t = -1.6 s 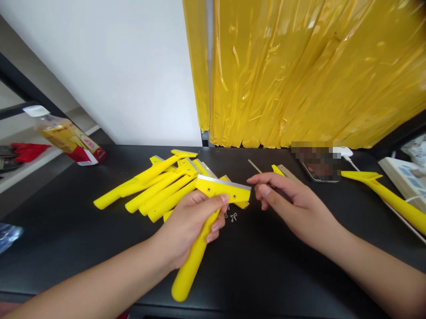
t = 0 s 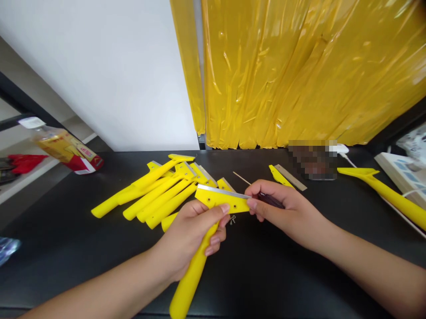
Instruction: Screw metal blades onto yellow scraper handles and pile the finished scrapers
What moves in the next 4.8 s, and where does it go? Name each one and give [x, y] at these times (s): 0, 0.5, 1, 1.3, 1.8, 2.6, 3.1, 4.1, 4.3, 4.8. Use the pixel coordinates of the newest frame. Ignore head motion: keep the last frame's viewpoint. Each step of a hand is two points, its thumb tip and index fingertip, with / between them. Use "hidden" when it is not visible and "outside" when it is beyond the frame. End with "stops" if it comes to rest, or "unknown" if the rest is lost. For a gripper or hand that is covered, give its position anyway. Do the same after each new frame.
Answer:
yellow scraper with metal blade: [207, 234] [199, 223] [199, 225] [199, 225] [198, 226] [205, 234] [206, 233] [206, 233] [206, 233] [209, 240]
small screwdriver: [257, 191] [264, 206] [256, 225] [257, 224] [266, 222] [276, 213] [276, 211] [278, 213] [276, 213] [281, 231]
small silver screw: hidden hidden hidden [230, 217] [230, 211] [230, 206] [231, 206] [231, 205] [230, 205] [233, 213]
left hand: [233, 204]/[223, 221] [219, 187]/[215, 202] [222, 189]/[214, 206] [223, 190]/[215, 206] [222, 190]/[214, 205] [230, 203]/[223, 217] [232, 204]/[224, 217] [232, 202]/[223, 216] [232, 203]/[224, 217] [236, 209]/[225, 235]
right hand: [245, 201]/[247, 205] [268, 192]/[256, 211] [245, 225]/[253, 234] [243, 224]/[251, 233] [258, 223]/[262, 231] [298, 204]/[279, 219] [295, 200]/[276, 217] [296, 204]/[280, 218] [288, 208]/[278, 222] [276, 244]/[283, 244]

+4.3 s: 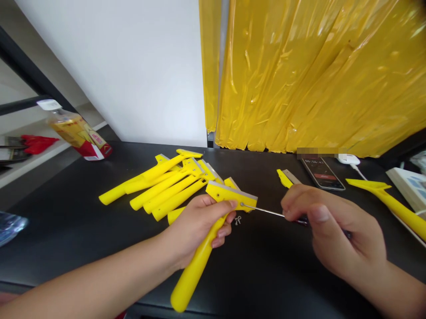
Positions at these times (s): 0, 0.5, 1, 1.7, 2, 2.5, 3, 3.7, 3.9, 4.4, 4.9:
yellow scraper with metal blade: [214, 230] [216, 237] [213, 234] [211, 229] [211, 228] [211, 229] [212, 230] [209, 228] [210, 229] [214, 239] [214, 239]
small screwdriver: [291, 217] [298, 235] [285, 213] [280, 207] [274, 203] [276, 204] [278, 211] [271, 216] [273, 211] [283, 222] [283, 217]
small silver screw: [242, 205] [248, 212] [243, 208] [240, 202] [238, 200] [239, 201] [240, 202] [236, 199] [238, 201] [245, 211] [243, 211]
left hand: [242, 203]/[233, 216] [246, 209]/[232, 234] [240, 206]/[230, 228] [236, 200]/[227, 220] [235, 200]/[226, 219] [235, 200]/[226, 220] [237, 202]/[226, 218] [236, 200]/[223, 221] [236, 202]/[226, 222] [241, 209]/[232, 231] [240, 208]/[232, 229]
right hand: [305, 212]/[292, 226] [294, 247]/[299, 249] [291, 222]/[282, 218] [294, 219]/[292, 211] [294, 221]/[291, 206] [295, 217]/[297, 208] [291, 219]/[295, 212] [271, 220]/[270, 227] [278, 218]/[269, 220] [290, 237]/[291, 231] [302, 230]/[284, 224]

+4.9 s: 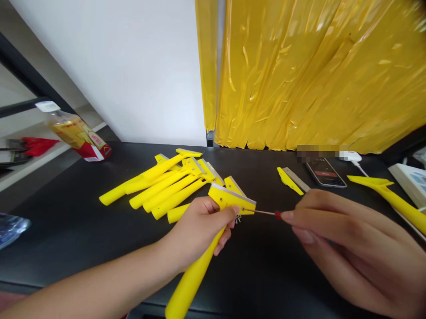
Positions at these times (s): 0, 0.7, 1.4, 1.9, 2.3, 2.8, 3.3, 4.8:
yellow scraper with metal blade: [214, 237] [213, 234] [212, 224] [212, 220] [210, 214] [210, 212] [212, 209] [235, 246]
small screwdriver: [283, 215] [278, 217] [277, 199] [276, 196] [315, 171] [270, 225] [270, 228] [277, 205]
small silver screw: [243, 209] [241, 206] [238, 196] [235, 187] [235, 182] [237, 183] [237, 179] [280, 246]
left hand: [240, 206]/[232, 227] [239, 204]/[230, 224] [236, 197]/[227, 214] [231, 191]/[227, 210] [223, 176]/[226, 185] [222, 176]/[223, 186] [225, 185]/[221, 188] [263, 232]/[264, 245]
right hand: [302, 228]/[283, 222] [293, 231]/[288, 224] [288, 210]/[277, 201] [277, 199]/[276, 206] [330, 159]/[316, 169] [267, 226]/[241, 218] [261, 226]/[242, 218] [258, 208]/[259, 220]

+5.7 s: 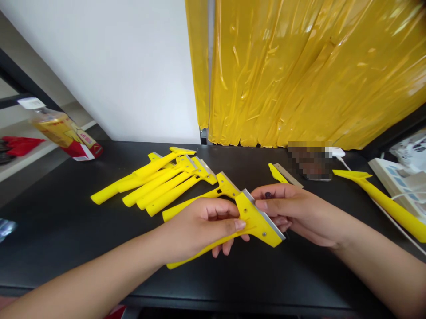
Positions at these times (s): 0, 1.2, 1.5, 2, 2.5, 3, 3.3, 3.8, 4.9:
yellow scraper with metal blade: [225, 236] [207, 198] [206, 199] [207, 201] stops
small screwdriver: [271, 198] [266, 192] [257, 193] [253, 194] [255, 195] [260, 195] [255, 193] [255, 190] [259, 192]
small silver screw: [264, 234] [235, 174] [234, 175] [236, 177] [236, 178] [236, 176] [237, 178] stops
small silver screw: hidden hidden [230, 215] [230, 215] [234, 219] [237, 216] [235, 212] [235, 211] [238, 202]
left hand: [251, 223]/[249, 234] [215, 169]/[214, 172] [215, 169]/[213, 175] [217, 171]/[215, 177] [216, 171]/[216, 176] [216, 171]/[215, 174] [216, 171]/[215, 174] [217, 172]/[217, 175] [218, 173]/[216, 178]
right hand: [254, 205]/[249, 213] [272, 169]/[258, 176] [259, 182]/[256, 193] [253, 181]/[251, 192] [256, 178]/[254, 191] [261, 182]/[259, 193] [256, 181]/[254, 192] [257, 179]/[255, 188] [263, 197]/[259, 196]

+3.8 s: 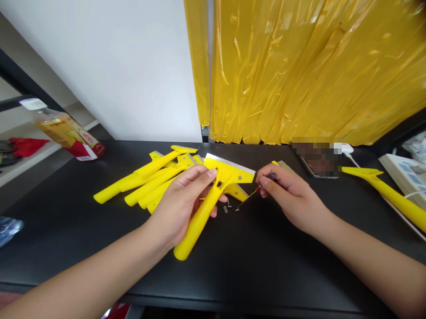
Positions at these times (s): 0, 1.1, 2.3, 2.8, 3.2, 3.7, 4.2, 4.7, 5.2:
yellow scraper with metal blade: [209, 201] [210, 202] [223, 232] [225, 237] [224, 239] [224, 236] [223, 233] [223, 231] [222, 229]
small screwdriver: [258, 189] [262, 191] [284, 182] [276, 181] [275, 181] [274, 180] [278, 184] [284, 192] [284, 192]
small silver screw: [240, 178] [240, 178] [261, 219] [266, 226] [268, 229] [266, 225] [263, 221] [260, 218] [259, 216]
small silver screw: [237, 210] [241, 202] [244, 206] [240, 203] [240, 204] [239, 201] [238, 202] [237, 199] [236, 197]
left hand: [218, 171]/[218, 173] [219, 172]/[217, 176] [240, 197]/[241, 204] [238, 199]/[240, 209] [240, 199]/[242, 209] [237, 198]/[236, 210] [236, 196]/[237, 207] [238, 196]/[238, 204] [235, 196]/[237, 203]
right hand: [261, 177]/[258, 186] [266, 196]/[262, 196] [296, 177]/[302, 169] [287, 179]/[291, 169] [285, 178]/[290, 170] [285, 177]/[288, 168] [287, 183]/[291, 176] [289, 196]/[291, 189] [291, 196]/[291, 191]

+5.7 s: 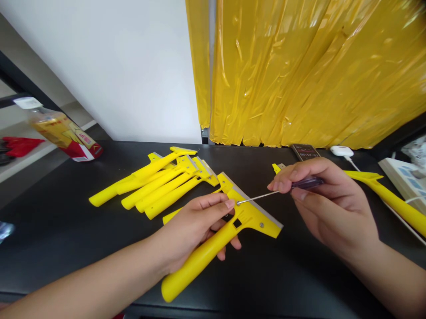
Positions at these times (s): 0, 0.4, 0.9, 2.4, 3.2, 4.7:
right hand: [291, 189]/[293, 182] [291, 189]/[293, 182] [291, 190]/[292, 184] [291, 183]/[293, 174] [289, 179]/[291, 169] [270, 226]/[245, 236]

